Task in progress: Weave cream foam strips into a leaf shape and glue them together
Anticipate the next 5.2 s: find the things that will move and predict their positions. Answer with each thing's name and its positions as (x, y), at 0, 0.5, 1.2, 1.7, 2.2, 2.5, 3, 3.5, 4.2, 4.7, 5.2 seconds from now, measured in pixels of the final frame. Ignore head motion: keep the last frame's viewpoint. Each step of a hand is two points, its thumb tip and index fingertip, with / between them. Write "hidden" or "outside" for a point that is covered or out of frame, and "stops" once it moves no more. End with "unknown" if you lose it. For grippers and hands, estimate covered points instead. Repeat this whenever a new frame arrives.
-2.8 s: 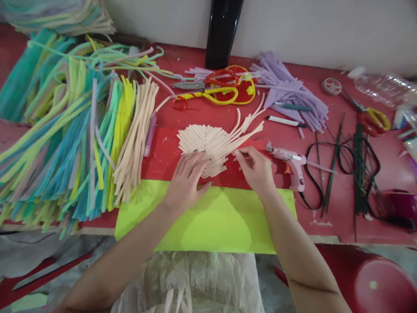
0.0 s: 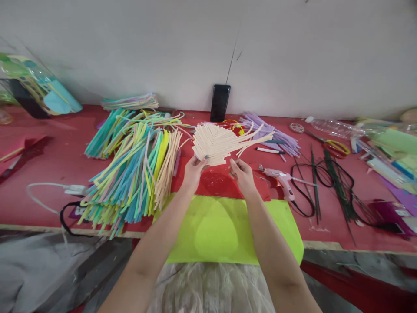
cream and lavender woven leaf: (215, 143) (217, 143) (223, 147) (231, 147) (240, 146) stops
left hand: (209, 157)/(206, 153) (209, 158)/(207, 154) (216, 163)/(213, 157) (220, 165)/(218, 161) (225, 173)/(221, 171) (222, 171)/(219, 170) (221, 167)/(219, 169) (220, 170)/(219, 169) (220, 169)/(219, 169) (220, 170)/(219, 168) (224, 172)/(220, 170)
right hand: (231, 160)/(233, 170) (243, 156)/(242, 166) (226, 164)/(228, 168) (228, 163)/(229, 171) (229, 162)/(230, 165) (226, 163)/(230, 167) (225, 165)/(227, 163) (226, 164)/(228, 162) (224, 165)/(227, 160) stops

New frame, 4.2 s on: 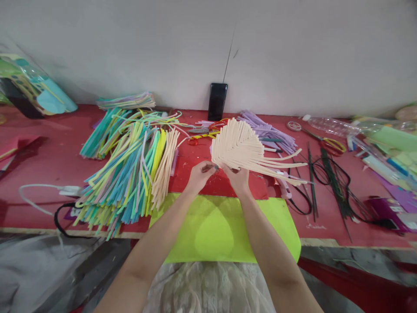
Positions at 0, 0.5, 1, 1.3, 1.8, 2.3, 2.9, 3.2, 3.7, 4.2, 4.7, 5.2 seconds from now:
cream and lavender woven leaf: (236, 146) (237, 146) (237, 146) (236, 146) (235, 146) (236, 146) (235, 146) (234, 146) (234, 146) (234, 146) (219, 153) (212, 148)
left hand: (217, 168)/(216, 168) (217, 169)/(216, 167) (221, 171)/(218, 169) (220, 169)/(218, 169) (220, 170)/(216, 169) (219, 168)/(215, 168) (216, 168)/(217, 166) (215, 168)/(217, 166) (215, 168)/(216, 167) (215, 168)/(216, 167) (211, 161)/(208, 158) (206, 160)/(202, 154)
right hand: (221, 164)/(224, 159) (221, 164)/(224, 158) (221, 164)/(224, 156) (220, 165)/(222, 160) (221, 165)/(222, 162) (221, 164)/(222, 157) (219, 164)/(223, 156) (219, 165)/(222, 158) (219, 165)/(221, 156) (218, 165)/(221, 157) (219, 166)/(217, 165) (218, 167)/(219, 167)

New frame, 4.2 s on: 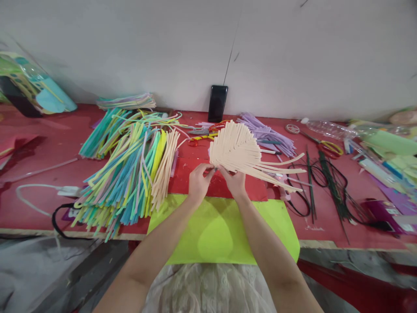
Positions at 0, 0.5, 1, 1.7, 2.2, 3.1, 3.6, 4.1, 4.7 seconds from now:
cream and lavender woven leaf: (234, 148) (219, 154) (213, 149) (223, 149) (225, 149) stops
left hand: (215, 170)/(216, 169) (211, 162)/(208, 159) (207, 161)/(202, 155) (213, 164)/(209, 159) (203, 160)/(204, 161) (205, 161)/(207, 159) (207, 165)/(207, 160) (206, 161)/(207, 162) (204, 160)/(207, 163)
right hand: (219, 166)/(222, 158) (220, 167)/(217, 166) (218, 168)/(219, 168) (229, 161)/(228, 165) (231, 160)/(230, 164) (233, 159)/(233, 167) (235, 160)/(232, 159) stops

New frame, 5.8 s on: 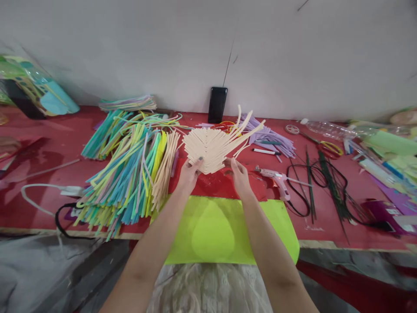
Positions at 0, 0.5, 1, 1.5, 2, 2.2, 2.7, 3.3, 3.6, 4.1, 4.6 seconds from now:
right hand: (231, 160)/(223, 161) (218, 166)/(219, 170) (218, 166)/(219, 169) (219, 166)/(222, 172) (219, 166)/(222, 171) (219, 166)/(221, 170) (220, 165)/(225, 172) (218, 167)/(218, 166) (217, 167)/(214, 171) (218, 166)/(224, 177) (220, 164)/(216, 171)

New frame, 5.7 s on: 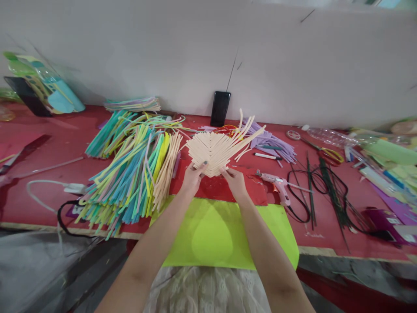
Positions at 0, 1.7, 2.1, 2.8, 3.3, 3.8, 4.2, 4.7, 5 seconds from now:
cream and lavender woven leaf: (211, 153) (225, 171) (229, 165) (221, 160) (221, 160) (221, 159) (222, 159) (220, 173) (220, 173)
right hand: (220, 168)/(220, 176) (236, 164)/(240, 156) (241, 161)/(246, 159) (233, 164)/(231, 161) (231, 165)/(230, 161) (232, 165)/(231, 161) (233, 164)/(232, 161) (229, 166)/(228, 167) (229, 166)/(227, 166)

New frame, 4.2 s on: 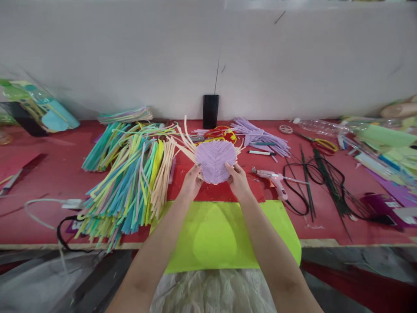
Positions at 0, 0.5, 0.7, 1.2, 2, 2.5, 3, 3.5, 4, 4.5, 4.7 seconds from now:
cream and lavender woven leaf: (215, 161) (215, 174) (215, 175) (214, 175) (214, 176) (214, 176) (214, 176) (214, 176) (214, 176) (211, 171) (211, 171)
left hand: (202, 165)/(203, 165) (209, 170)/(207, 168) (210, 171)/(208, 168) (210, 170)/(207, 168) (209, 172)/(208, 169) (210, 172)/(208, 169) (210, 172)/(208, 169) (210, 171)/(208, 168) (210, 171)/(208, 169) (206, 169)/(204, 166) (206, 169)/(203, 166)
right hand: (225, 165)/(225, 162) (222, 166)/(222, 168) (222, 167)/(221, 167) (222, 167)/(220, 167) (223, 166)/(220, 168) (223, 165)/(220, 168) (223, 166)/(221, 168) (222, 165)/(219, 166) (222, 165)/(217, 168) (221, 167)/(221, 173) (221, 167)/(220, 172)

